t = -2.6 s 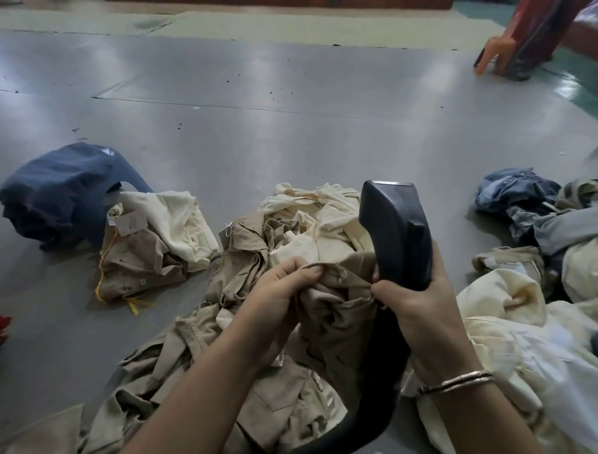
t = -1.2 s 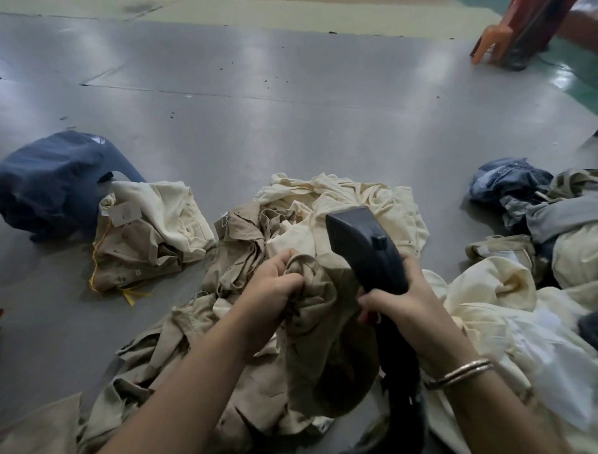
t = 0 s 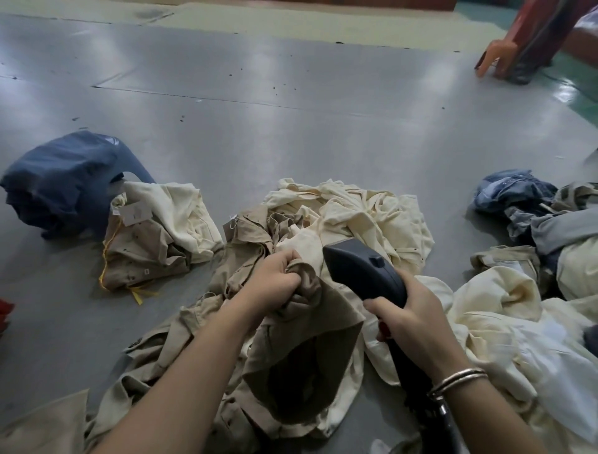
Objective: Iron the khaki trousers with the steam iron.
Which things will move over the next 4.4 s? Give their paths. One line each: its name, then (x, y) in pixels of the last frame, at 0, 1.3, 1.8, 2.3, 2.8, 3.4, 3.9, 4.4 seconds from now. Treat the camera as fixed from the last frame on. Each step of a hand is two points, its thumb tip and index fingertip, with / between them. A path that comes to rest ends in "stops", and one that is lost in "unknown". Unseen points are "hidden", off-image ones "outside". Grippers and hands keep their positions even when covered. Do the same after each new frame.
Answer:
black handheld steam iron with hose: (376, 281) (379, 272) (365, 284) (366, 280) (370, 265) (401, 248) (401, 244) (420, 265)
khaki trousers: (304, 342) (318, 305) (328, 328) (325, 323) (341, 322) (338, 327) (355, 294) (326, 276)
left hand: (296, 282)/(302, 276) (300, 286)/(312, 263) (312, 266)/(323, 261) (313, 269)/(321, 268) (340, 268)/(341, 267) (343, 270)/(353, 279) (347, 268)/(363, 268) (307, 260)/(314, 234)
right hand: (360, 303)/(367, 284) (361, 291)/(373, 274) (355, 313)/(361, 289) (349, 302)/(362, 285) (343, 287)/(375, 259) (369, 279)/(395, 251) (370, 268)/(398, 245) (392, 298)/(408, 263)

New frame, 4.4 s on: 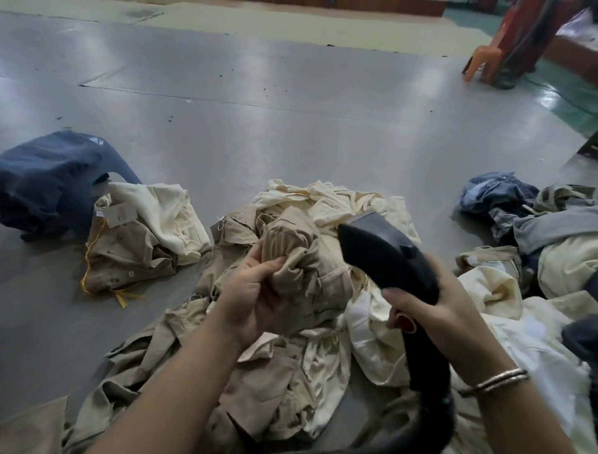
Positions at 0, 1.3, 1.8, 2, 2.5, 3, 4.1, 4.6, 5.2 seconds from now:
black handheld steam iron with hose: (397, 265) (358, 284) (360, 281) (364, 275) (361, 281) (374, 262) (393, 242) (379, 252) (384, 262)
khaki trousers: (306, 276) (293, 290) (304, 312) (304, 311) (309, 312) (333, 307) (339, 314) (333, 315) (313, 306)
left hand: (288, 261)/(295, 234) (275, 267)/(293, 249) (290, 288)/(318, 268) (284, 285)/(313, 270) (293, 286)/(316, 267) (333, 281)/(343, 260) (346, 272)/(364, 283) (311, 265)/(347, 286) (265, 243)/(291, 248)
right hand: (370, 298)/(387, 263) (344, 313)/(358, 290) (348, 311)/(358, 285) (346, 304)/(361, 283) (344, 306)/(359, 285) (343, 288)/(374, 257) (364, 276)/(389, 247) (354, 286)/(378, 250) (362, 298)/(377, 264)

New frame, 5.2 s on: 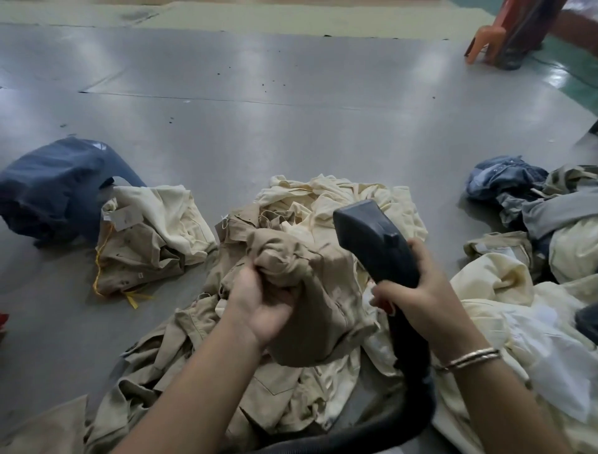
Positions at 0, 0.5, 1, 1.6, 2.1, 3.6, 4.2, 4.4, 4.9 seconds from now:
black handheld steam iron with hose: (385, 253) (348, 300) (348, 287) (348, 300) (378, 283) (349, 291) (371, 255) (396, 244) (401, 239)
khaki trousers: (316, 300) (277, 270) (282, 282) (292, 307) (304, 308) (301, 315) (321, 307) (324, 306) (331, 317)
left hand: (266, 239)/(292, 243) (250, 226)/(294, 235) (255, 228)/(304, 243) (274, 235)/(302, 250) (278, 244)/(304, 246) (295, 240)/(306, 241) (284, 232)/(321, 227) (275, 235)/(305, 226) (259, 260)/(264, 257)
right hand: (364, 290)/(379, 254) (356, 341)/(349, 304) (350, 335)/(344, 288) (356, 341)/(344, 301) (384, 330)/(371, 281) (357, 330)/(350, 295) (350, 293)/(368, 250) (372, 280)/(380, 235) (380, 276)/(399, 237)

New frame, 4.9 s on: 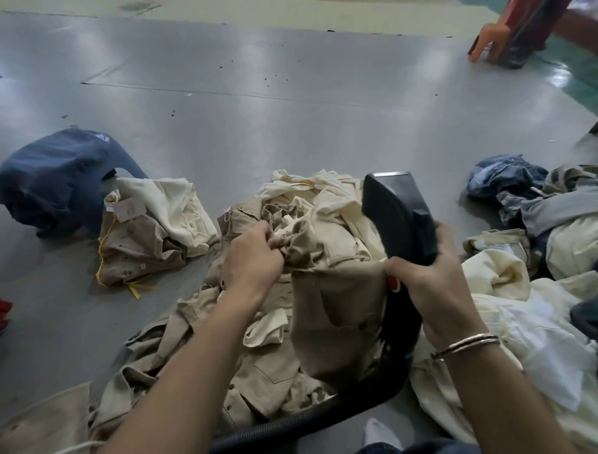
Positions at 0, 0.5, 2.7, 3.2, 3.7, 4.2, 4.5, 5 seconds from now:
black handheld steam iron with hose: (405, 229) (387, 232) (396, 234) (425, 224) (441, 227) (397, 228) (379, 230) (374, 236)
khaki trousers: (335, 304) (326, 327) (322, 303) (342, 263) (356, 278) (327, 265) (317, 320) (325, 322)
left hand: (264, 250)/(269, 247) (293, 268)/(297, 268) (265, 258)/(269, 257) (346, 310)/(353, 302) (318, 282)/(333, 269) (312, 234)/(313, 256) (294, 264)/(305, 270) (324, 285)/(328, 291)
right hand: (384, 265)/(403, 227) (368, 270)/(389, 229) (374, 263)/(387, 229) (394, 245)/(413, 219) (415, 247)/(430, 223) (377, 268)/(383, 224) (361, 270)/(370, 226) (358, 280)/(367, 224)

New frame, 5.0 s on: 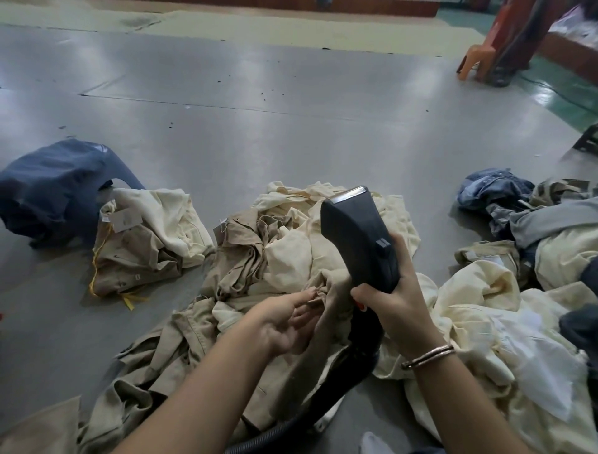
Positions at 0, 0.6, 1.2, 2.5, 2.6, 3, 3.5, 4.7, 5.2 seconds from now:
black handheld steam iron with hose: (366, 248) (363, 247) (326, 278) (379, 248) (389, 249) (339, 262) (329, 272) (335, 279) (356, 276)
khaki trousers: (320, 332) (303, 268) (278, 280) (286, 277) (283, 279) (292, 290) (286, 295) (302, 306) (311, 324)
left hand: (319, 296)/(323, 301) (303, 246)/(311, 247) (260, 235)/(275, 217) (257, 243)/(270, 237) (248, 244)/(260, 237) (268, 248)/(278, 242) (266, 241)/(283, 237) (276, 240)/(298, 242) (312, 290)/(316, 269)
right hand: (352, 290)/(360, 237) (353, 282)/(354, 256) (330, 322)/(313, 281) (364, 281)/(364, 267) (375, 285)/(375, 272) (338, 306)/(335, 281) (333, 313)/(324, 289) (348, 325)/(335, 299) (359, 317)/(349, 293)

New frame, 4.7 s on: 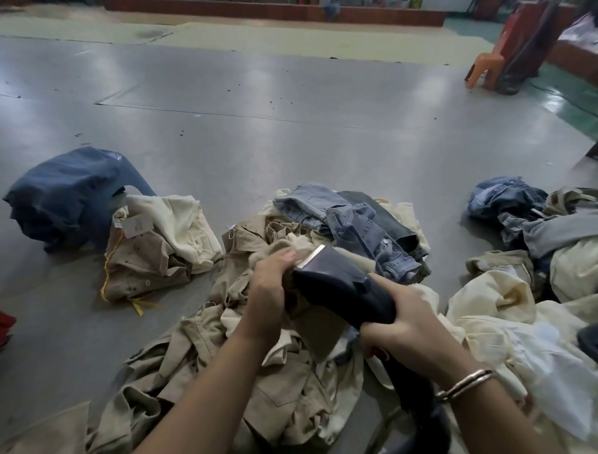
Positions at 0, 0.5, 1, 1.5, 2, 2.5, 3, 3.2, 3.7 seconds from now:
black handheld steam iron with hose: (350, 290) (372, 287) (367, 281) (355, 291) (392, 261) (399, 254) (385, 248) (352, 264) (401, 244)
khaki trousers: (316, 316) (324, 335) (322, 324) (322, 329) (335, 299) (324, 330) (304, 320) (303, 304) (331, 305)
left hand: (290, 249)/(311, 252) (326, 300)/(329, 279) (321, 296)/(325, 275) (303, 279)/(319, 270) (319, 275)/(336, 267) (324, 281)/(330, 253) (292, 271)/(303, 276) (281, 263)/(292, 281) (282, 263)/(287, 273)
right hand: (364, 338)/(351, 311) (375, 330)/(365, 305) (359, 316)/(361, 301) (361, 333)/(354, 312) (384, 301)/(369, 283) (381, 292)/(379, 268) (369, 291)/(365, 251) (341, 302)/(340, 264) (376, 271)/(381, 251)

